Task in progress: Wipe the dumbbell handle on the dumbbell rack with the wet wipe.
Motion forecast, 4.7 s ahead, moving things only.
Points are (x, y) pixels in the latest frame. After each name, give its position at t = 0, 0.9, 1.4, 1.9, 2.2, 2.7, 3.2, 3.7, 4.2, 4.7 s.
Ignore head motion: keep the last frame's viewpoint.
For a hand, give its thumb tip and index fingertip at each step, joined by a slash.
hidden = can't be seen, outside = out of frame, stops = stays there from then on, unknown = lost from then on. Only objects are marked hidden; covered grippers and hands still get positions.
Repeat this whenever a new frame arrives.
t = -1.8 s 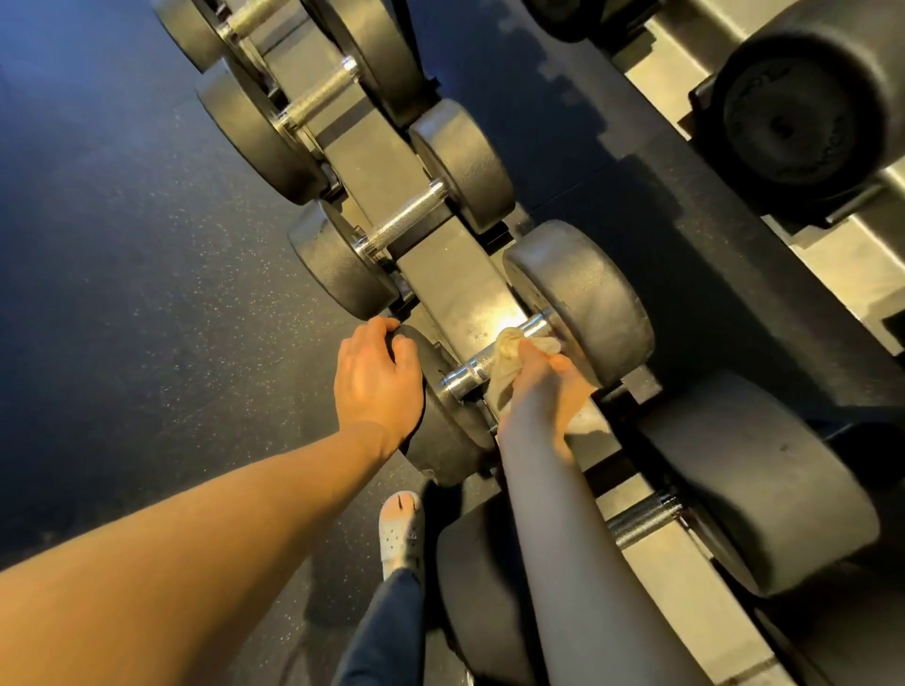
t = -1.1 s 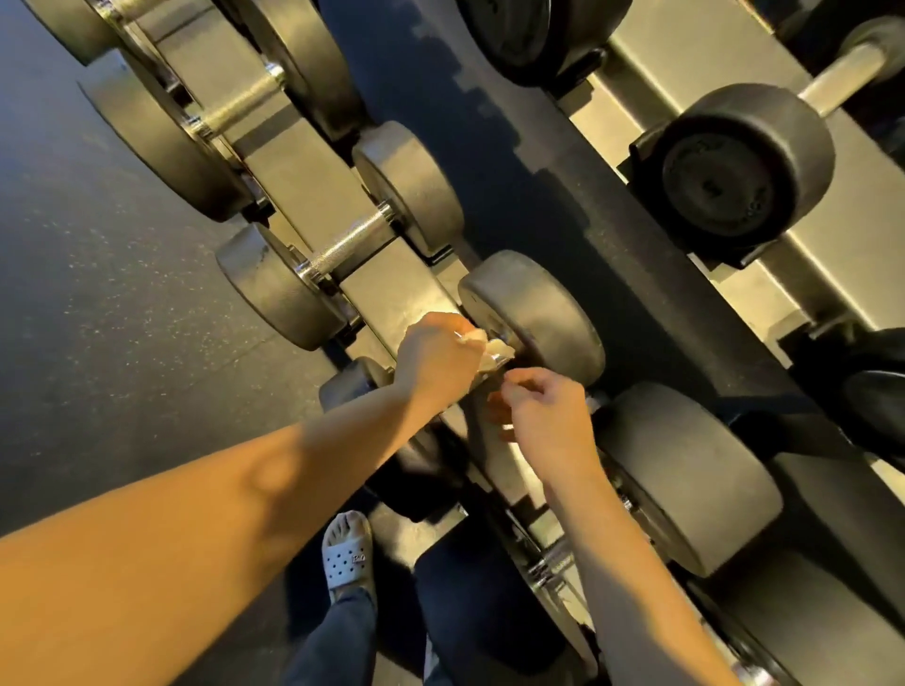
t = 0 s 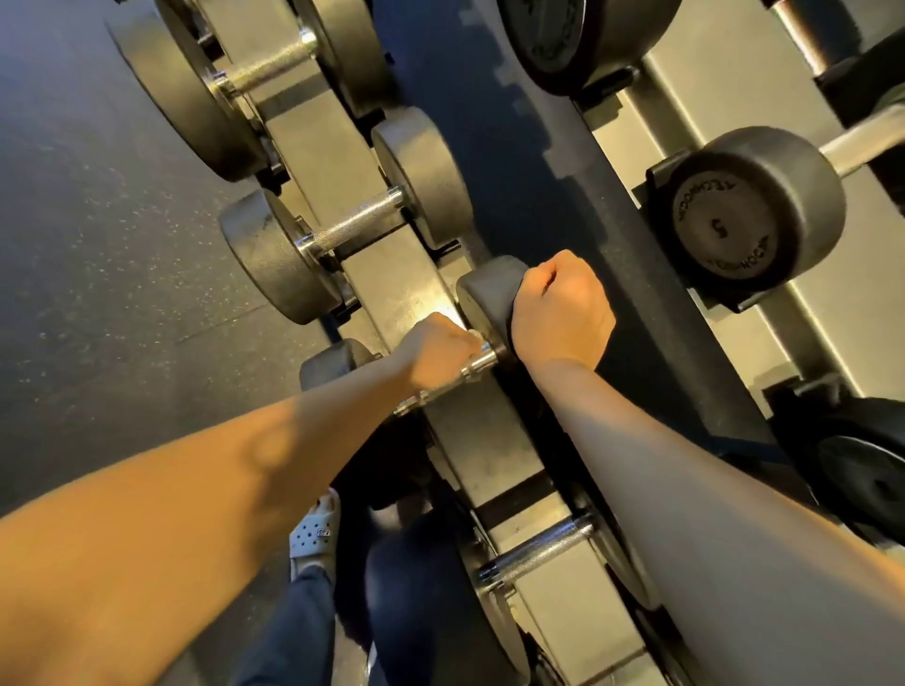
crumpled white wet wipe: (474, 344) (458, 364) (453, 369) (448, 373) (457, 352) (423, 373) (446, 361) (471, 348) (455, 358) hidden
left hand: (476, 343)/(469, 360) (435, 357)/(437, 369) (435, 374)/(416, 381) (434, 377)/(428, 382) (464, 338)/(466, 347) (430, 362)/(417, 369) (474, 376)/(476, 369) (476, 360)/(471, 349) (462, 337)/(469, 344) (420, 360)/(416, 357)

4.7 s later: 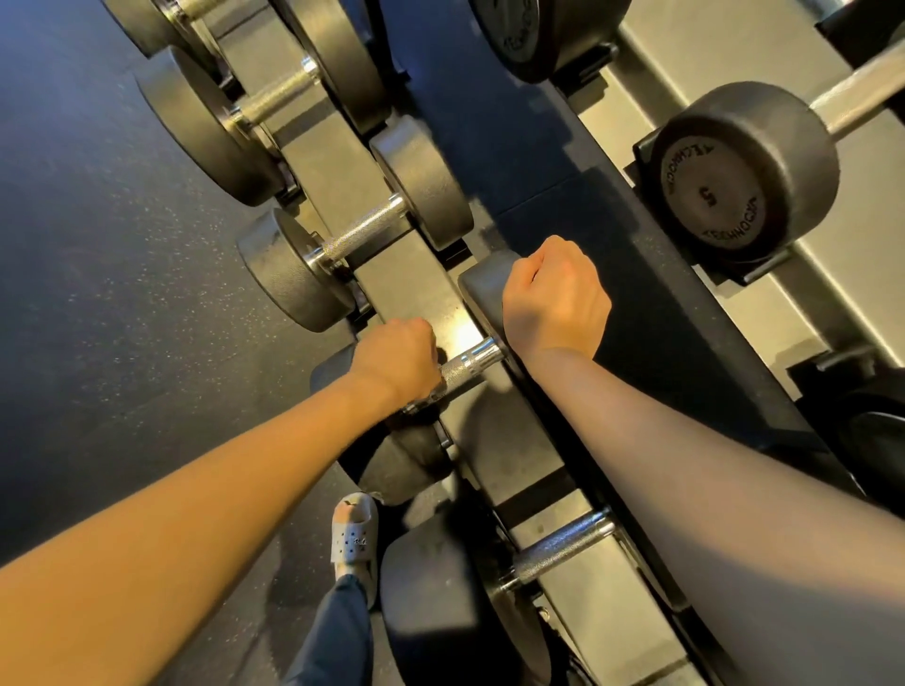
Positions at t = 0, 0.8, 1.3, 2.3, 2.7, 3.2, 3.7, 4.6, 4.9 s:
crumpled white wet wipe: hidden hidden (449, 377) (355, 310) (345, 264) hidden hidden hidden (317, 240)
left hand: (428, 360)/(425, 357) (428, 389)/(425, 374) (443, 390)/(434, 378) (339, 294)/(320, 306) (270, 229)/(283, 254) (252, 204)/(278, 217) (248, 198)/(273, 223) (254, 202)/(274, 218) (252, 202)/(273, 215)
right hand: (534, 256)/(529, 273) (536, 257)/(531, 275) (536, 254)/(530, 273) (320, 300)/(332, 282) (328, 265)/(330, 253) (334, 241)/(333, 239) (317, 244)/(319, 246) (311, 236)/(324, 246) (334, 269)/(317, 257)

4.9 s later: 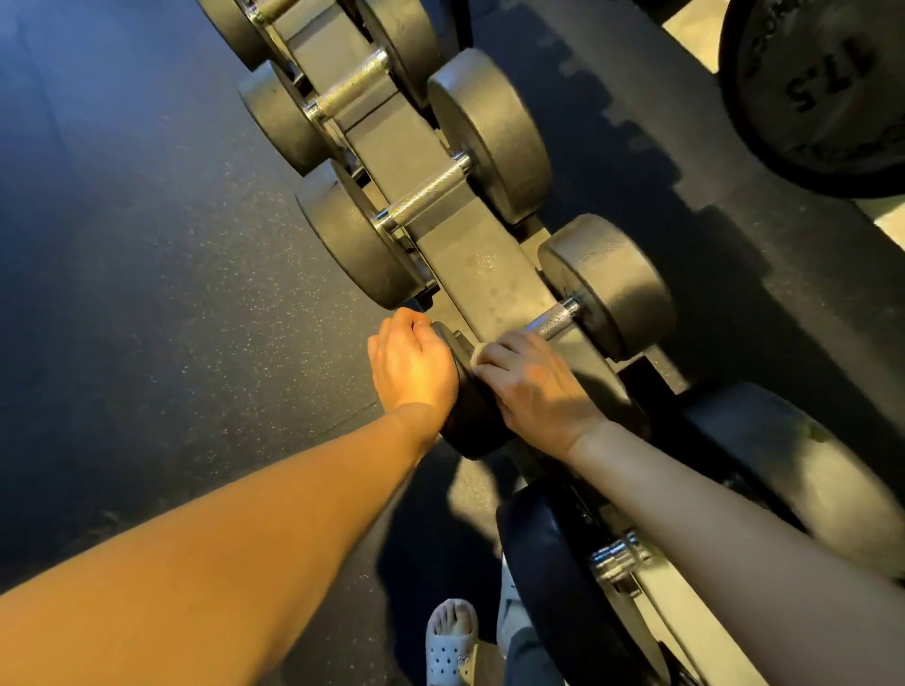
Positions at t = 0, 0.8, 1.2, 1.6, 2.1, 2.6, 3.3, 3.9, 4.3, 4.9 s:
crumpled white wet wipe: (478, 355) (505, 374) (516, 370) (503, 369) (534, 307) (551, 322) (572, 341) (566, 329) (560, 328) (561, 351)
left hand: (413, 322)/(432, 333) (413, 320)/(431, 325) (414, 320)/(432, 327) (418, 318)/(433, 326) (417, 318)/(432, 326) (420, 322)/(432, 332) (421, 319)/(433, 330) (424, 318)/(434, 329) (426, 317)/(434, 327) (433, 319)/(439, 319)
right hand: (498, 388)/(479, 376) (510, 372)/(509, 366) (528, 370)/(523, 369) (515, 366)/(517, 365) (527, 327)/(537, 319) (507, 327)/(504, 318) (571, 349)/(566, 343) (569, 318)/(556, 322) (567, 310)/(555, 310) (544, 347)/(544, 344)

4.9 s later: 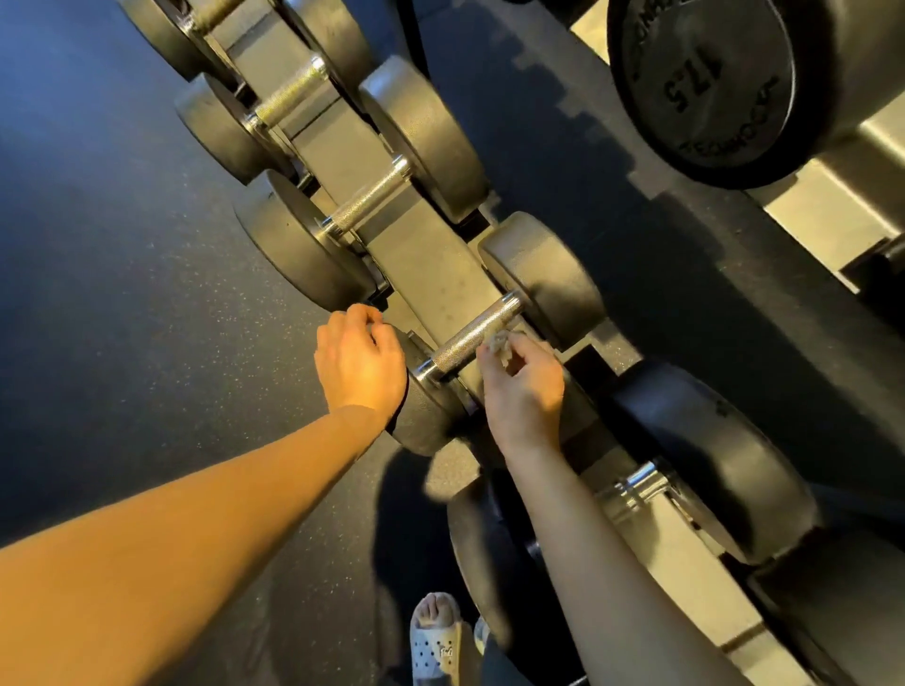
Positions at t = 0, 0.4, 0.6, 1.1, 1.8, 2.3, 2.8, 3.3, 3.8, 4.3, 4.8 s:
crumpled white wet wipe: (499, 347) (484, 316) (492, 295) (505, 309) (503, 307) (501, 307) (482, 311) (481, 335) (472, 356) (463, 310) (466, 320)
left hand: (377, 323)/(385, 323) (477, 305)/(488, 294) (497, 296)/(490, 284) (509, 302)/(521, 328) (497, 296)/(504, 301) (493, 314)/(493, 320) (464, 319)/(469, 326) (466, 345)/(462, 329) (460, 353)/(459, 342) (469, 314)/(463, 310) (461, 311)/(468, 310)
right hand: (482, 344)/(483, 340) (514, 347)/(486, 317) (598, 216)/(576, 207) (542, 211)/(536, 230) stops

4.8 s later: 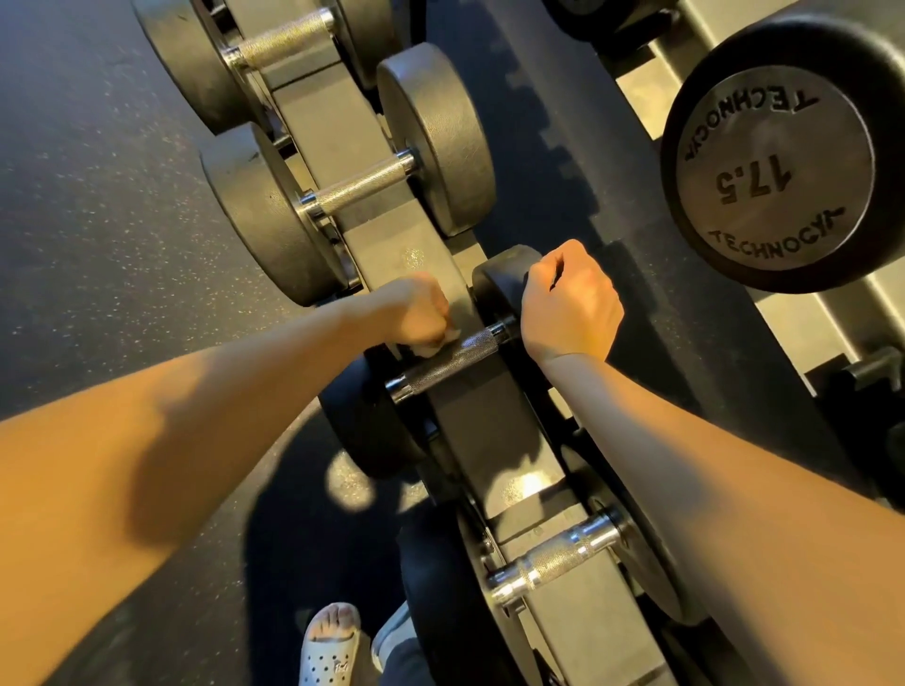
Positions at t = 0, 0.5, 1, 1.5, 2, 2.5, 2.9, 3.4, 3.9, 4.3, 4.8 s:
crumpled white wet wipe: (444, 339) (454, 334) (465, 329) (477, 324) (498, 346) (489, 324) (494, 359) (483, 343) (422, 321) (354, 298) (312, 256)
left hand: (441, 329)/(447, 330) (427, 341)/(437, 349) (408, 356)/(402, 363) (455, 316)/(473, 319) (495, 350)/(500, 346) (493, 323)/(490, 329) (497, 328)/(501, 355) (475, 342)/(471, 325) (423, 370)/(411, 359) (364, 309)/(343, 295) (307, 278)/(294, 265)
right hand: (551, 254)/(544, 267) (551, 254)/(545, 268) (552, 256)/(545, 272) (551, 254)/(545, 268) (551, 255)/(543, 269) (550, 254)/(543, 270) (549, 256)/(542, 270) (550, 255)/(545, 270) (547, 256)/(544, 273) (522, 271)/(526, 241) (313, 256)/(304, 273)

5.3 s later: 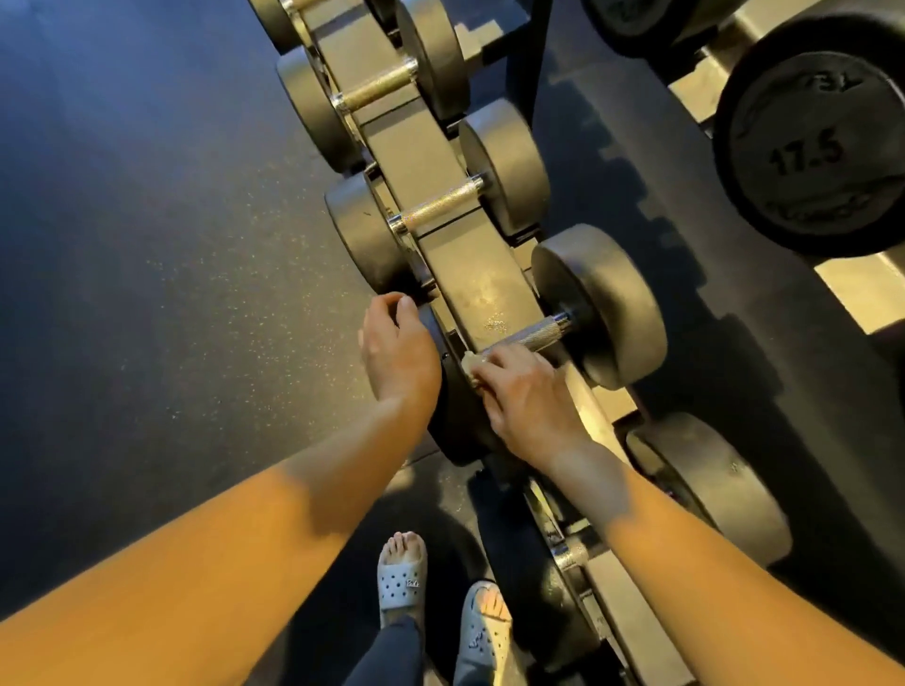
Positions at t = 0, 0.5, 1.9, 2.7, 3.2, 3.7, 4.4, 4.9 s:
crumpled white wet wipe: (471, 366) hidden (504, 376) (483, 371) hidden hidden (550, 347) (554, 349)
left hand: (403, 300)/(414, 300) (405, 313)/(419, 300) (427, 300)/(435, 312) (426, 301)/(434, 315) (427, 302)/(436, 318) (430, 301)/(436, 317) (422, 302)/(431, 311) (425, 302)/(430, 311)
right hand: (487, 392)/(472, 367) (460, 351)/(473, 367) (501, 368)/(500, 361) (483, 379)/(480, 380) (502, 315)/(505, 307) (502, 357)/(495, 346) (555, 335)/(549, 333) (566, 340)/(567, 336)

